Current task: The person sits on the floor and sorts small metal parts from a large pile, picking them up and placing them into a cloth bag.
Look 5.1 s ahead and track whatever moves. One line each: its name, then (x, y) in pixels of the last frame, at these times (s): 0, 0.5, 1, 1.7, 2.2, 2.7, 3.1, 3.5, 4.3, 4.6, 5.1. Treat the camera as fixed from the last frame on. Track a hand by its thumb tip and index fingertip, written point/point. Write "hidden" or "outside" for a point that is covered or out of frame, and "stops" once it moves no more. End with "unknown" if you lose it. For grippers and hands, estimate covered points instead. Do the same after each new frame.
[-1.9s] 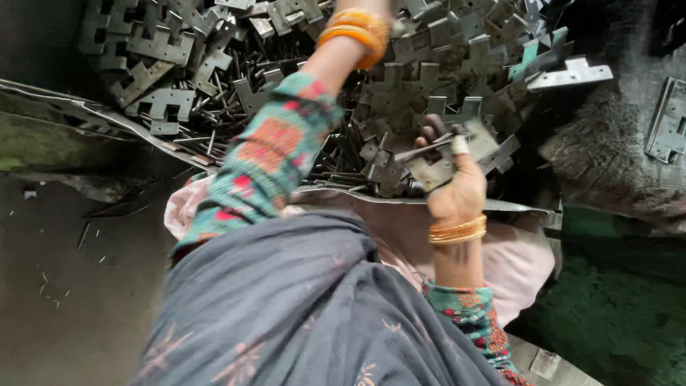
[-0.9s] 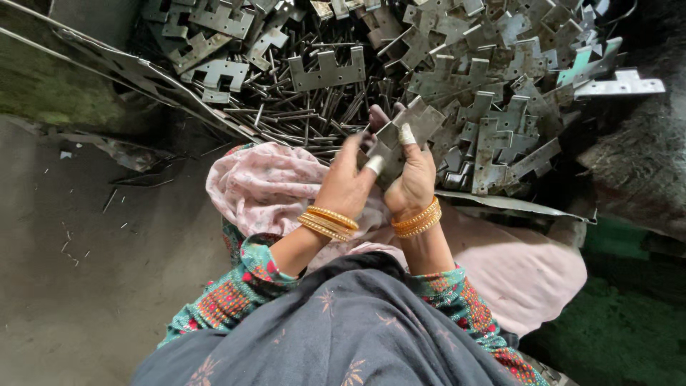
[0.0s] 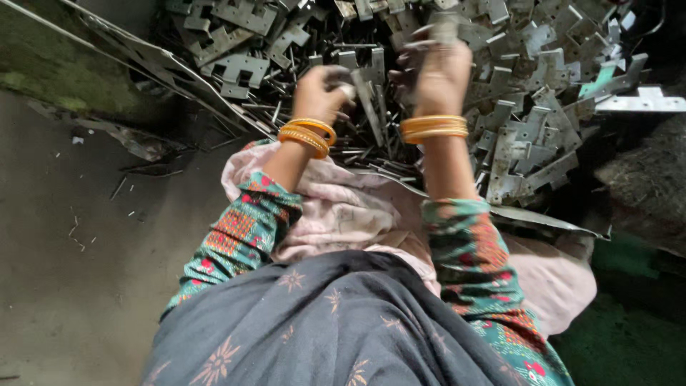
notched steel hinge plate: (359, 66) (359, 66) (359, 66) (359, 66) (386, 71) (357, 56) (385, 71) (360, 38) (425, 160) (391, 142) (506, 147)
notched steel hinge plate: hidden (331, 92) (310, 83) (398, 150) (481, 168) hidden hidden hidden hidden hidden hidden
notched steel hinge plate: hidden hidden hidden hidden hidden hidden hidden hidden (409, 136) (379, 141) (480, 136)
left hand: (346, 85)/(343, 68) (320, 93)/(323, 90) (297, 94)/(297, 49) (387, 153)/(371, 124) (372, 116)/(361, 108) (334, 99)/(334, 85) (321, 153)/(318, 135) (309, 112)/(307, 102) (405, 104)/(409, 95) (367, 152)/(367, 146) (363, 13)/(365, 7)
right hand: (443, 23)/(428, 32) (405, 99)/(408, 100) (423, 94)/(424, 89) (440, 118)/(405, 104) (483, 176)/(489, 158) outside (375, 84)/(370, 81) (373, 53)/(377, 54) (452, 121)/(413, 108) (394, 127)/(397, 108) (494, 167)/(502, 158)

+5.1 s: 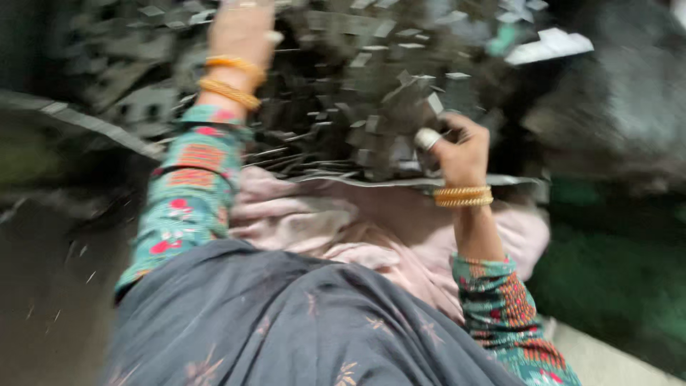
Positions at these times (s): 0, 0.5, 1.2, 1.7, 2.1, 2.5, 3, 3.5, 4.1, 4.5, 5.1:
notched steel hinge plate: hidden (347, 102) (277, 48) (389, 127) (337, 141) (312, 131) (514, 75) (541, 75) (587, 74) stops
notched steel hinge plate: hidden hidden hidden outside (313, 134) (303, 121) (512, 65) (547, 69) (595, 75) stops
notched steel hinge plate: hidden hidden hidden hidden hidden hidden hidden (274, 91) (276, 47) (271, 17) (392, 133)
left hand: (266, 13)/(267, 7) (310, 111)/(317, 107) (218, 92)/(218, 84) outside (318, 122)/(305, 97) (294, 144)/(293, 135) (251, 31)/outside (241, 101)/(246, 98) (220, 120)/(225, 112) (256, 8)/(245, 9) (311, 31)/(292, 23)

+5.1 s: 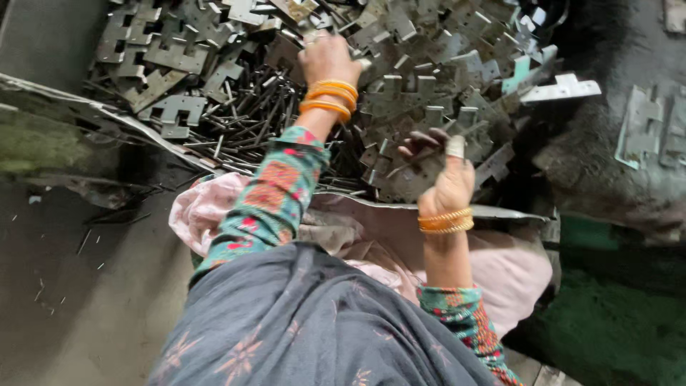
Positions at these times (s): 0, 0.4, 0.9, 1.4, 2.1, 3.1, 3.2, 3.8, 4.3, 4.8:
notched steel hinge plate: (437, 166) (379, 166) (352, 180) (647, 124) (646, 148) (646, 148) (646, 148) hidden hidden hidden
notched steel hinge plate: hidden (343, 109) (351, 169) (652, 113) (658, 150) (658, 150) (658, 150) hidden hidden hidden
notched steel hinge plate: hidden hidden hidden (317, 49) (355, 170) (429, 149) (429, 164) (344, 180) (393, 175) (664, 105)
notched steel hinge plate: hidden hidden hidden hidden hidden hidden (385, 42) (334, 175) (397, 167) (671, 107)
thin steel hinge pin: (420, 157) (381, 142) hidden hidden hidden hidden hidden hidden hidden hidden
left hand: (363, 59)/(346, 50) (323, 113)/(321, 101) (344, 178)/(348, 163) (282, 53)/(268, 43) (322, 205)/(339, 192) (367, 49)/(352, 43) (370, 48)/(358, 41) (334, 180)/(326, 156) (345, 122)/(363, 110) (307, 61)/(311, 52)
right hand: (452, 138)/(436, 130) (409, 134)/(380, 121) (373, 159)/(388, 124) (635, 147)/(680, 146) (376, 156)/(358, 144) (418, 128)/(414, 117) (422, 142)/(419, 124) (350, 152)/(343, 129) (411, 192)/(412, 173) (667, 124)/outside

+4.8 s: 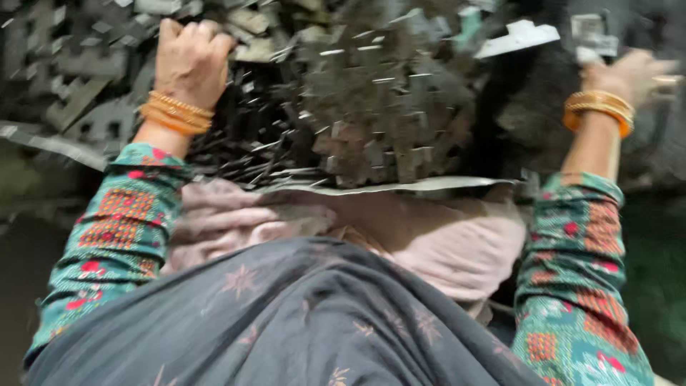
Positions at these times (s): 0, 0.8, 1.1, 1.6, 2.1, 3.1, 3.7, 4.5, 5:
notched steel hinge plate: (592, 38) (548, 50) (548, 50) (548, 50) hidden hidden hidden hidden hidden
notched steel hinge plate: (598, 39) (557, 51) (557, 51) (557, 51) hidden hidden hidden hidden hidden
notched steel hinge plate: hidden (287, 39) (410, 1) (324, 142) (243, 186) (574, 17) (548, 49) (548, 49) hidden
notched steel hinge plate: hidden hidden hidden (277, 85) (229, 181) (576, 13) (552, 50) (552, 50) hidden
notched steel hinge plate: hidden hidden hidden hidden hidden (241, 101) (295, 111) (359, 147) (294, 154)
notched steel hinge plate: hidden hidden hidden hidden hidden hidden hidden (247, 56) (281, 144)
left hand: (227, 51)/(229, 41) (180, 122)/(167, 106) (315, 63)/(304, 51) (274, 99)/(271, 91) (255, 186)/(260, 171) (195, 89)/(198, 75) (153, 134)/(151, 126) (230, 35)/(228, 27) (263, 126)/(227, 104)
right hand: (600, 57)/(631, 59) (300, 37)/(307, 40) outside (349, 114)/(326, 106) (273, 161)/(274, 124) outside (276, 106)/(282, 106) (360, 120)/(352, 115) (293, 127)/(287, 116)

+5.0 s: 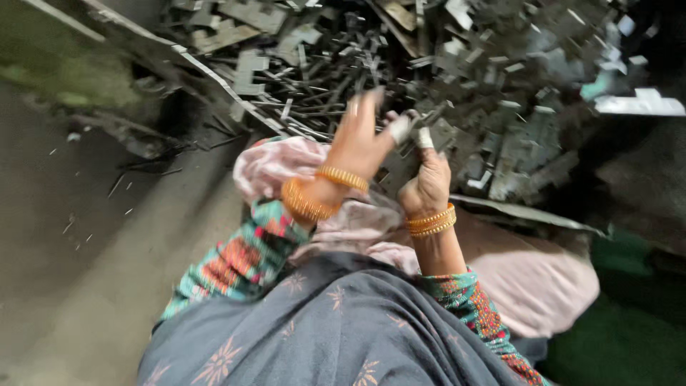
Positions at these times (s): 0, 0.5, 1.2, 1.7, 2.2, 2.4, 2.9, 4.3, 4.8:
notched steel hinge plate: (416, 152) (401, 163) hidden hidden hidden hidden hidden hidden hidden
notched steel hinge plate: (407, 139) (406, 156) hidden hidden hidden hidden hidden hidden hidden
notched steel hinge plate: (249, 73) (255, 57) (265, 30) (378, 158) (344, 73) (353, 79) (523, 163) (575, 162) (645, 150)
left hand: (404, 118)/(380, 87) (304, 88)/(292, 84) (266, 57)/(258, 40) (344, 132)/(345, 100) (247, 115)/(247, 106) (258, 99)/(261, 91) (466, 45)/(446, 40) (284, 16)/(274, 20) (417, 91)/(420, 77)
right hand: (425, 128)/(417, 116) (417, 175)/(418, 163) outside (381, 167)/(371, 147) (349, 91)/(348, 85) (344, 84)/(344, 80) (529, 144)/(525, 131) (573, 187)/(584, 178) (597, 152)/(653, 134)

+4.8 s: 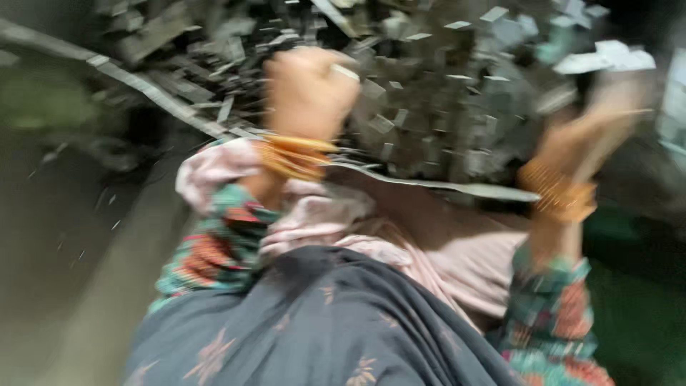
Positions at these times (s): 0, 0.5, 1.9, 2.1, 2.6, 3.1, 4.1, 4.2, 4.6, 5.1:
notched steel hinge plate: (573, 99) hidden (677, 88) (677, 88) hidden hidden hidden hidden hidden hidden
notched steel hinge plate: hidden (285, 51) (426, 149) (412, 145) (407, 166) (375, 147) (365, 135) (371, 137) (383, 154) outside
rusty hinge plate: hidden hidden (374, 80) (335, 74) (315, 77) (333, 68) (333, 68) (333, 68) (333, 68) hidden
notched steel hinge plate: hidden hidden hidden (340, 30) hidden hidden (348, 149) (355, 144) (379, 148) outside
thin steel hinge pin: hidden hidden (415, 153) (398, 155) (396, 177) (363, 157) hidden hidden hidden hidden
left hand: (340, 75)/(342, 60) (116, 118)/(133, 111) (364, 68)/(348, 66) (307, 37)/(301, 20) (313, 76)/(303, 62) (301, 102)/(293, 67) (347, 140)/(342, 130) (352, 149)/(339, 126) (350, 144)/(360, 132) (330, 41)/(324, 31)
right hand: (536, 107)/(583, 81) (279, 47)/(278, 46) (430, 133)/(427, 119) (414, 137)/(410, 120) (413, 148)/(409, 132) (374, 138)/(364, 124) (371, 125)/(358, 121) (367, 127)/(366, 119) (393, 164)/(399, 139) outside

